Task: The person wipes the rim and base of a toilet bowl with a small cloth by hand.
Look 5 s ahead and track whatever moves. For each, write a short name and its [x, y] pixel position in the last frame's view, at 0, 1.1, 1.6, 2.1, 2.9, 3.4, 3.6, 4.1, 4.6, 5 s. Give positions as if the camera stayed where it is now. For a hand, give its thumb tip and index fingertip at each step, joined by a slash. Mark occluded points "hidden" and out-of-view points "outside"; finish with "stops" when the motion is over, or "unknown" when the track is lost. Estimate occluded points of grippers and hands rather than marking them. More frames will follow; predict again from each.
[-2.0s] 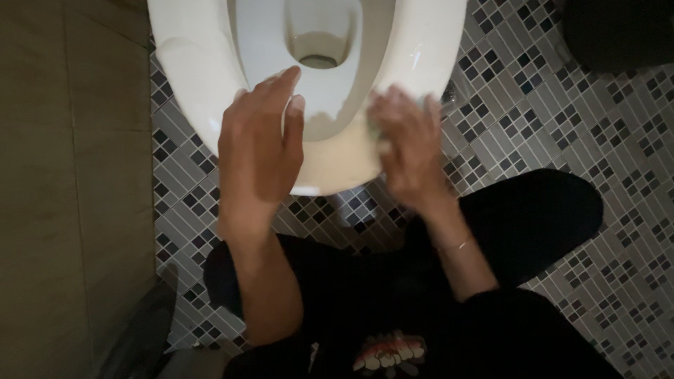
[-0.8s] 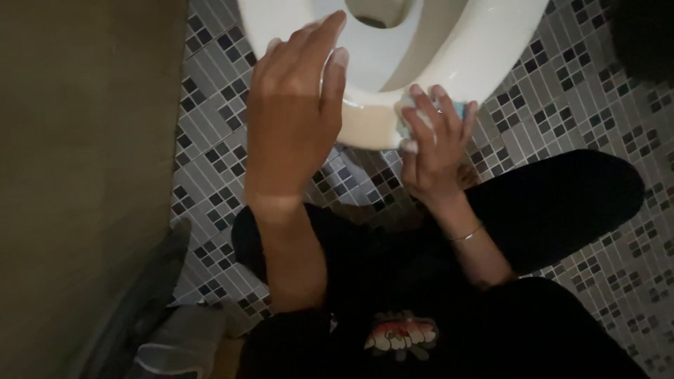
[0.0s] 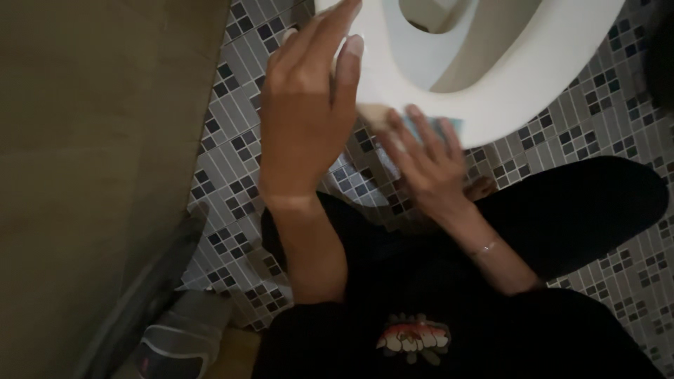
small blue soapy cloth: [430, 130] [408, 120] [391, 100] [389, 116] [382, 125] [386, 132] [386, 124] [378, 120] [376, 95] [366, 101]
left hand: [351, 43]/[353, 7] [339, 45]/[341, 7] [327, 46]/[328, 6] [321, 43]/[323, 8] [322, 40]/[326, 3] [319, 39]/[323, 4] [324, 41]/[324, 3] [320, 44]/[321, 6] [317, 44]/[320, 9] [315, 46]/[316, 14]
right hand: [397, 143]/[379, 127] [395, 133]/[384, 112] [361, 149]/[360, 93] [413, 137]/[377, 105] [444, 154]/[383, 124] [394, 161]/[376, 131] [378, 149]/[367, 123] [387, 141]/[375, 119] [388, 114]/[375, 89] [383, 127]/[365, 105]

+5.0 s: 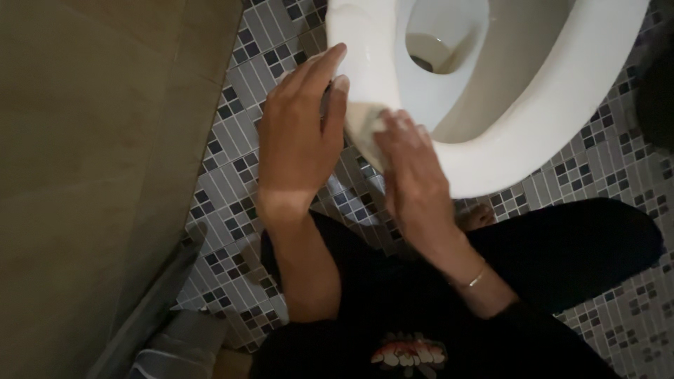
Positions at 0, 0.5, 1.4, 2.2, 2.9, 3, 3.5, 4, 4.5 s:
small blue soapy cloth: [379, 128] [384, 110] [390, 84] [374, 23] [387, 77] [388, 88] [403, 150] [423, 137] [441, 136]
right hand: [394, 152]/[379, 132] [400, 143]/[386, 111] [404, 110]/[390, 82] [412, 80]/[370, 25] [409, 118]/[386, 73] [408, 123]/[386, 86] [397, 181]/[382, 153] [420, 170]/[415, 137] [436, 161]/[433, 128]

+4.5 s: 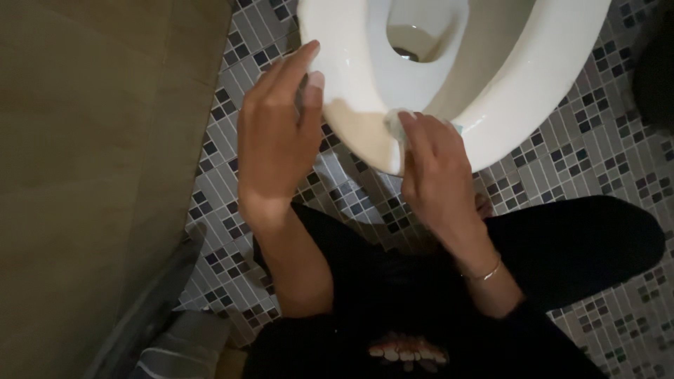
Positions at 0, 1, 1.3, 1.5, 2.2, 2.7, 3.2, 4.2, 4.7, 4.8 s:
small blue soapy cloth: [415, 125] [455, 124] [453, 120] [438, 132] [416, 144] [424, 144] [412, 147] [402, 131] [392, 131] [385, 121]
left hand: [314, 73]/[315, 43] [325, 70]/[326, 41] [327, 69]/[326, 37] [319, 71]/[322, 44] [321, 69]/[323, 40] [320, 73]/[320, 42] [315, 71]/[318, 42] [297, 77]/[295, 44] stops
right hand: [413, 151]/[406, 117] [463, 135]/[447, 116] [464, 132]/[445, 111] [428, 159]/[427, 126] [394, 162]/[399, 146] [392, 155]/[386, 133] [378, 169]/[382, 132] [370, 155]/[360, 119] [368, 152]/[343, 120] [360, 150]/[342, 112]

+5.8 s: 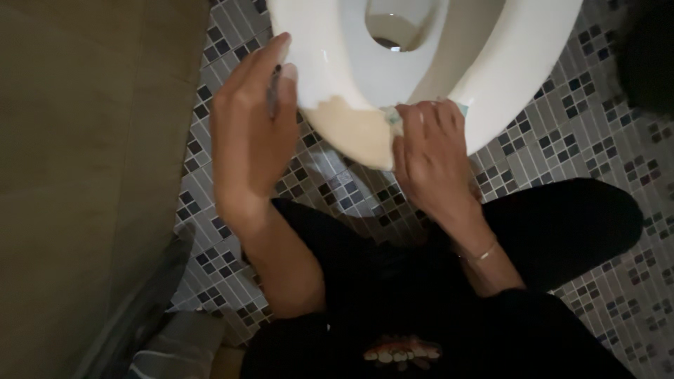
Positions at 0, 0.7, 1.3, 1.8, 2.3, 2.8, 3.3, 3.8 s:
small blue soapy cloth: [423, 114] [435, 136] [452, 127] [456, 98] [450, 112] [482, 86] [495, 90] [457, 94]
left hand: [285, 66]/[285, 33] [297, 66]/[295, 38] [299, 65]/[298, 33] [301, 67]/[298, 39] [306, 71]/[302, 42] [304, 73]/[303, 43] stops
right hand: [398, 134]/[401, 109] [389, 170]/[392, 131] [433, 135]/[418, 125] [439, 121]/[438, 81] [439, 130]/[427, 103] [472, 107]/[493, 56] [482, 114]/[517, 74] [442, 120]/[468, 79]

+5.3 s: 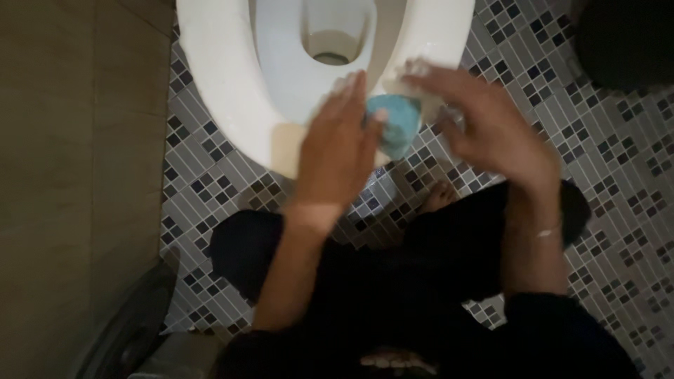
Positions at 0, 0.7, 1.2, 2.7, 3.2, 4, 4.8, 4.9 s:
small blue soapy cloth: [392, 123] [415, 111] [407, 103] [325, 116] [345, 118] [364, 87] stops
left hand: [381, 115]/[360, 77] [421, 112]/[409, 91] [402, 108]/[408, 84] [349, 134]/[332, 103] [334, 134]/[339, 103] [364, 113]/[355, 77] [384, 133]/[382, 74] [380, 122]/[385, 66]
right hand: [434, 114]/[400, 80] [501, 34]/[464, 8] [512, 17]/outside [392, 78]/[365, 48] [388, 119]/[378, 58] [423, 71]/outside [421, 73]/outside [420, 77]/[411, 2]

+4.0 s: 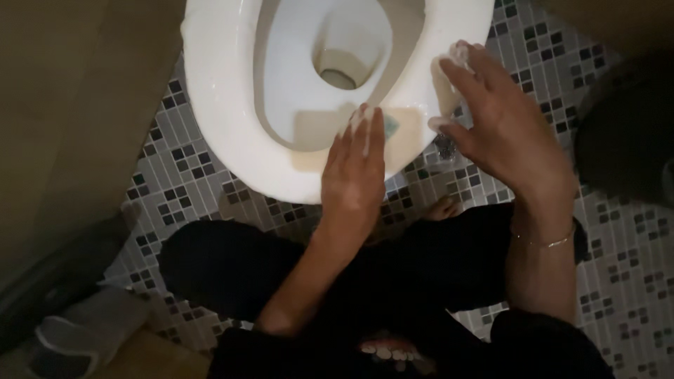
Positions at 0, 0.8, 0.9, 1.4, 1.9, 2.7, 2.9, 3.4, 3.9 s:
small blue soapy cloth: [377, 126] [382, 129] [381, 127] [399, 130] [400, 131] [388, 124] [398, 128] [409, 119] [395, 127]
left hand: [370, 150]/[372, 116] [384, 174]/[397, 121] [383, 162]/[403, 115] [361, 145]/[397, 116] [375, 152]/[399, 117] [382, 156]/[404, 125] [406, 164]/[423, 129] [421, 148]/[431, 119] [412, 154]/[419, 128]
right hand: [435, 129]/[446, 60] [432, 131]/[442, 64] [431, 133]/[441, 66] [433, 135]/[442, 68] [433, 131]/[447, 71] [474, 118]/[451, 68] [466, 113]/[452, 65] [474, 118]/[458, 63] [476, 116]/[459, 63]

